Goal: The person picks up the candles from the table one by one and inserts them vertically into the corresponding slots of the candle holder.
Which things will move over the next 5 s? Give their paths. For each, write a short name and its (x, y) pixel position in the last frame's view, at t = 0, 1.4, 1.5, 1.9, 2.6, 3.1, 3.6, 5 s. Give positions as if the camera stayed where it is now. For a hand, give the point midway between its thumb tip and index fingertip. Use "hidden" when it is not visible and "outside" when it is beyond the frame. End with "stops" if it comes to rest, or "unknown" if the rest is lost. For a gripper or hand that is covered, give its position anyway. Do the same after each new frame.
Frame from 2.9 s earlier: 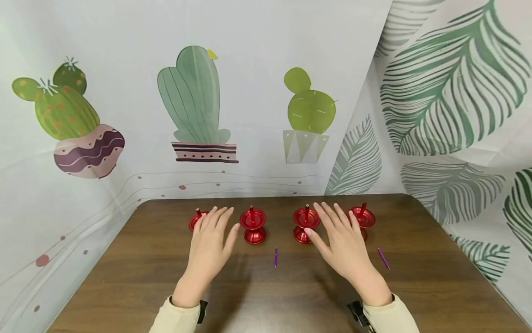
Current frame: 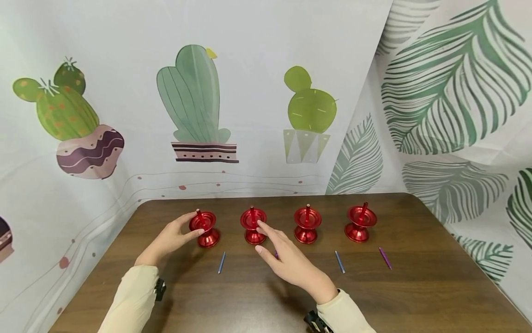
thin blue candle: (222, 263) (222, 263) (222, 263) (222, 263) (222, 263) (224, 260) hidden (212, 230)
right hand: (258, 236) (217, 247) (217, 248) (221, 254) (224, 259) (227, 261) (230, 265) (220, 235)

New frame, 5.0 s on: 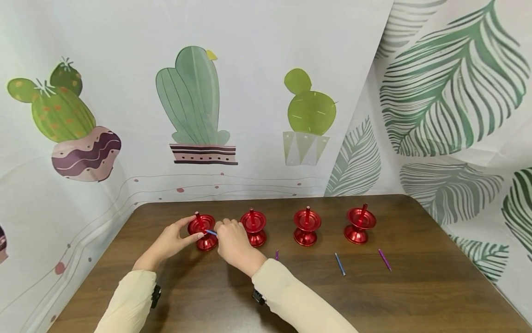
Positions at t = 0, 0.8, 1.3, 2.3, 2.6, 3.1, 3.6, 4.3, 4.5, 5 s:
thin blue candle: (213, 233) (206, 220) (200, 207) (196, 207) stops
left hand: (199, 226) (199, 226) (199, 226) (199, 226) (199, 227) (199, 226) (198, 227) (199, 227) (197, 224) (182, 215)
right hand: (219, 237) (210, 224) (200, 211) (195, 207) (195, 209) (195, 209) (194, 207) (223, 214) (234, 213) (267, 207)

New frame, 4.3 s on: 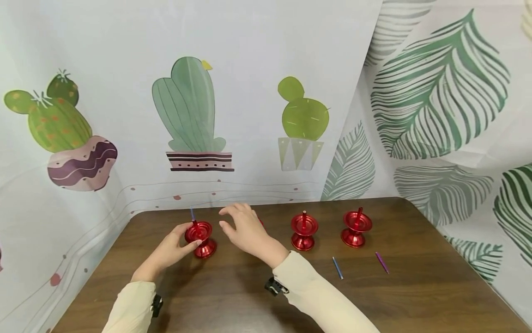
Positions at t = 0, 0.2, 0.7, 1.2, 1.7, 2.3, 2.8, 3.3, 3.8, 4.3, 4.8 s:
left hand: (196, 233) (194, 230) (179, 221) (210, 214) (242, 212) (249, 224) unknown
right hand: (219, 220) (231, 218) (263, 212) (276, 214) (278, 226) (279, 233) (279, 235) (274, 241) (275, 257) (276, 266) (280, 273)

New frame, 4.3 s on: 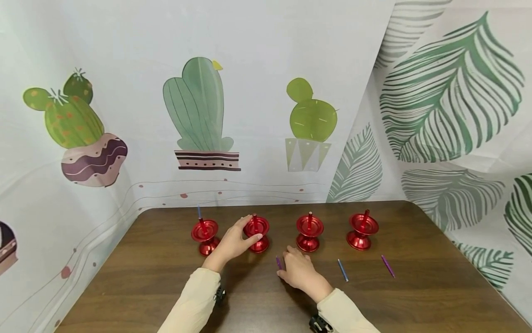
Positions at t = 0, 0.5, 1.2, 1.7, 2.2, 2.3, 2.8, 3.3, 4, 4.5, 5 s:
thin purple candle: (279, 265) (277, 269) (278, 250) (279, 225) (272, 212) (269, 210) (259, 206) (256, 209) stops
right hand: (281, 266) (285, 273) (287, 254) (284, 231) (272, 219) (269, 215) (258, 208) (255, 211) (253, 211) (261, 210) (272, 218)

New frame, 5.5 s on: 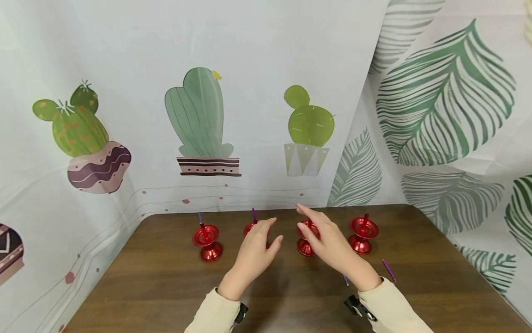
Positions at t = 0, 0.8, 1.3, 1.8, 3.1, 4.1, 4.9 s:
thin blue candle: (347, 280) (347, 280) (347, 280) (347, 280) (335, 273) (322, 213) (312, 210)
left hand: (280, 229) (308, 224) (310, 227) stops
right hand: (299, 219) (332, 233) (335, 240) (337, 254) (344, 277) (324, 218) (313, 210)

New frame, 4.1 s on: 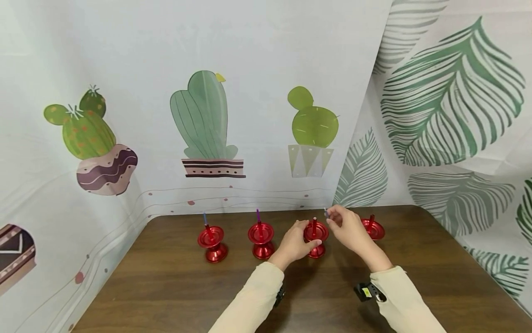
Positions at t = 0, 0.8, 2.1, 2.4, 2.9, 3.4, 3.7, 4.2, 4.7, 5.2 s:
thin blue candle: (327, 214) (317, 211) stops
left hand: (315, 232) (315, 232) (314, 230) (310, 241) (330, 259) (358, 238) (363, 228) (370, 229) stops
right hand: (329, 219) (317, 211) (324, 218) (333, 228) (353, 243) (379, 250) (387, 254) (391, 257) (390, 271) (394, 279)

